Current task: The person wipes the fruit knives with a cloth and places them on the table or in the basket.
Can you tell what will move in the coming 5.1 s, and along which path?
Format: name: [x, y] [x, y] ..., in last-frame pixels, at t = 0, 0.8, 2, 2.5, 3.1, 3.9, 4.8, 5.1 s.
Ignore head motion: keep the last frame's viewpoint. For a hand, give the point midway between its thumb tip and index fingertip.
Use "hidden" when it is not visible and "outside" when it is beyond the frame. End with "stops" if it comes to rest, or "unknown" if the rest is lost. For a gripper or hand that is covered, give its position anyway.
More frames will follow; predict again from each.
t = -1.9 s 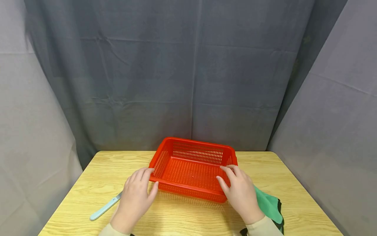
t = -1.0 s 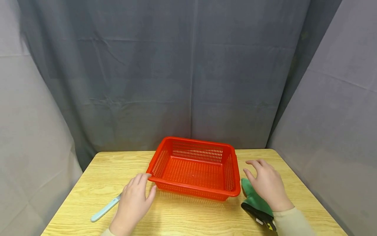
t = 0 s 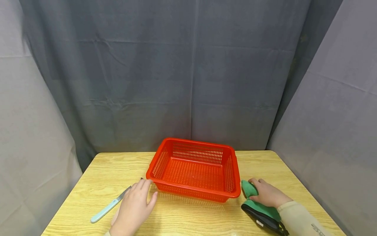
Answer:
green cloth with black trim: [259, 205] [258, 205] [256, 196] [253, 189] [251, 186] [252, 186] [256, 181] [253, 180]
fruit knife with light blue handle: [142, 179] [142, 179] [142, 179] [141, 192] [142, 191] [140, 190] [129, 173] [131, 171]
left hand: [161, 187] [159, 190] [153, 200] [153, 201] [152, 202] [149, 196] [138, 183] [139, 180]
right hand: [251, 187] [252, 190] [255, 178] [254, 171] [254, 169] [256, 168] [264, 164] [262, 162]

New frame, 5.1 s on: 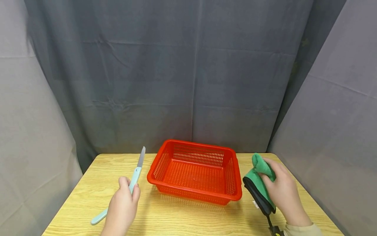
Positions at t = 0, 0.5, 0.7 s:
green cloth with black trim: [257, 183] [245, 182] [238, 183]
fruit knife with light blue handle: [137, 172] [148, 173] [152, 174]
left hand: [141, 182] [151, 184] [156, 182]
right hand: [264, 164] [251, 164] [244, 164]

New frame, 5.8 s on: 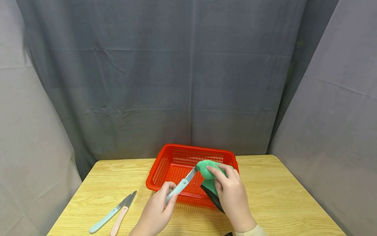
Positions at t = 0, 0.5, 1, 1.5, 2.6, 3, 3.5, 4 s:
green cloth with black trim: [209, 182] [209, 180] [203, 183] [200, 185] [210, 181] [207, 182] [200, 185] [201, 185]
right hand: [217, 171] [218, 171] [207, 177] [204, 179] [219, 172] [214, 173] [204, 180] [205, 179]

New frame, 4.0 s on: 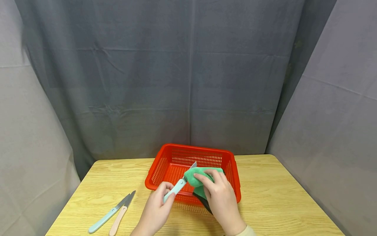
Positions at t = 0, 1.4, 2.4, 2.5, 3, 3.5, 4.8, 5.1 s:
green cloth with black trim: [200, 185] [207, 181] [200, 184] [201, 184] [206, 182] [212, 179] stops
right hand: [204, 179] [214, 172] [206, 177] [207, 176] [213, 173] [220, 169] stops

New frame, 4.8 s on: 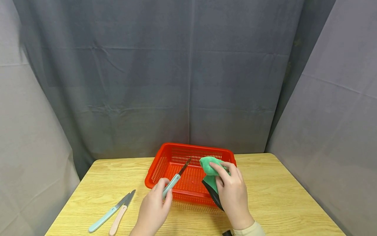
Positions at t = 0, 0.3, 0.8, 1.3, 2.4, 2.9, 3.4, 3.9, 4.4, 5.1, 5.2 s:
green cloth with black trim: [211, 178] [210, 178] [208, 180] [206, 181] [207, 181] [206, 182] [204, 182] [197, 188] [198, 187] [207, 181] [208, 181]
right hand: [219, 168] [219, 168] [216, 170] [213, 171] [214, 171] [212, 172] [210, 173] [200, 179] [201, 179] [213, 172] [215, 171]

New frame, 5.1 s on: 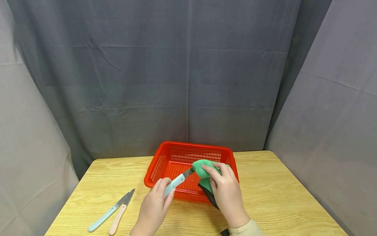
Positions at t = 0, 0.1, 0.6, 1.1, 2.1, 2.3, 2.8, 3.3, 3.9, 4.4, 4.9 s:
green cloth with black trim: [206, 180] [207, 179] [208, 178] [203, 181] [198, 184] [198, 183] [203, 181] [206, 179] [200, 181] [196, 183] [196, 185]
right hand: [212, 170] [213, 169] [215, 168] [208, 172] [201, 177] [203, 175] [209, 172] [212, 170] [206, 172] [200, 176] [199, 178]

